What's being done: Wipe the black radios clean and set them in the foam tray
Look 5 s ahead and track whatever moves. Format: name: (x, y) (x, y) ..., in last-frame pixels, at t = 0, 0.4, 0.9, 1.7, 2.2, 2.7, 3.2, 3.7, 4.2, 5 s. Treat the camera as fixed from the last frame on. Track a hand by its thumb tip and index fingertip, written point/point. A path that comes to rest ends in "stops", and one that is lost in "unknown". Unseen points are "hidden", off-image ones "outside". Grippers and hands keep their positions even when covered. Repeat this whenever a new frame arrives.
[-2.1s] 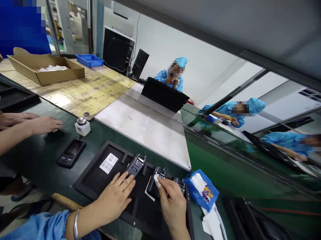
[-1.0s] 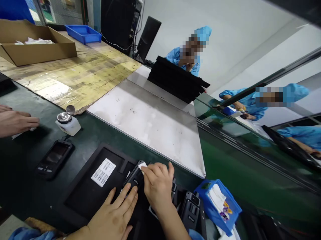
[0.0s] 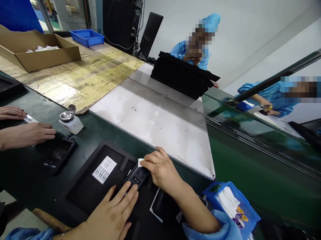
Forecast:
small white wipe: (140, 162) (153, 170) (148, 170) (173, 182) (178, 180) (182, 186) (183, 188) (226, 221) (215, 206) (201, 198)
left hand: (121, 216)/(139, 195) (121, 216)/(140, 195) (123, 216)/(140, 196) outside/(172, 221) (152, 236)/(173, 222) (152, 237)/(173, 222) (154, 238)/(175, 223) outside outside outside
right hand: (148, 163)/(139, 164) (162, 170)/(152, 171) (157, 172)/(147, 172) (186, 189)/(173, 183) (189, 191)/(176, 183) (191, 193)/(178, 186) (195, 196)/(180, 190) (243, 237)/(229, 224) (224, 216)/(208, 204) (214, 209)/(200, 200)

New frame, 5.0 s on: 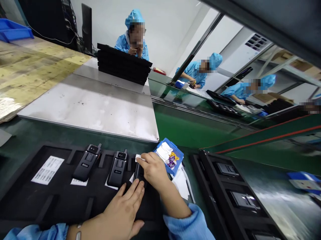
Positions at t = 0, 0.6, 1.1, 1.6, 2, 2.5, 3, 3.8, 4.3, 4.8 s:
small white wipe: (138, 158) (140, 158) (154, 175) (145, 178) (143, 181) (146, 177) (146, 178) (116, 176) (112, 177) (122, 178)
left hand: (142, 221)/(145, 191) (143, 221)/(145, 190) (139, 218)/(144, 191) (143, 223)/(141, 197) (143, 222)/(140, 198) (142, 221)/(140, 198) (142, 222)/(140, 198) (113, 220)/(114, 193) stops
right hand: (146, 161)/(138, 160) (148, 161)/(140, 158) (163, 181)/(155, 174) (149, 184)/(141, 177) (148, 184)/(140, 177) (154, 183)/(145, 177) (151, 184)/(143, 178) (119, 180)/(112, 175) (118, 181)/(112, 176) (129, 182)/(120, 178)

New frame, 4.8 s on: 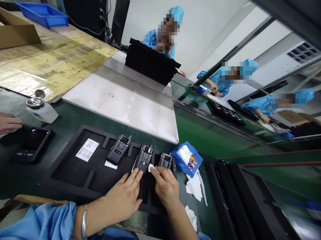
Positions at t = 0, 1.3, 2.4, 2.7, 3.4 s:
small white wipe: (151, 168) (115, 158) (111, 153) (120, 158) (116, 157)
left hand: (142, 199)/(140, 180) (116, 187)/(115, 170) stops
right hand: (158, 172)/(149, 167) (120, 160)/(114, 155) (117, 157)/(112, 153) (126, 161)/(119, 157) (118, 159)/(114, 155)

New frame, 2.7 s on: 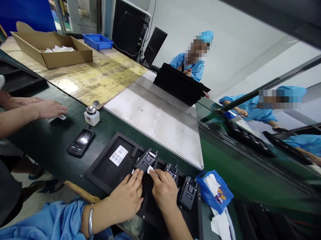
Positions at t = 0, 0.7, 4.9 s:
left hand: (144, 198)/(143, 182) (144, 198)/(143, 181) (76, 160)/(71, 146)
right hand: (156, 174)/(149, 169) (149, 171)/(144, 166) unknown

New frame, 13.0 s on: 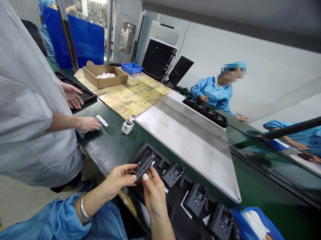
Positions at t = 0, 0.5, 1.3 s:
black handheld radio with screen: (143, 167) (143, 167) (148, 156)
left hand: (137, 177)/(139, 166) (137, 177)/(139, 167) (149, 153)/(145, 164)
right hand: (145, 173)/(146, 161) (144, 174)/(147, 161) (152, 183)/(154, 173)

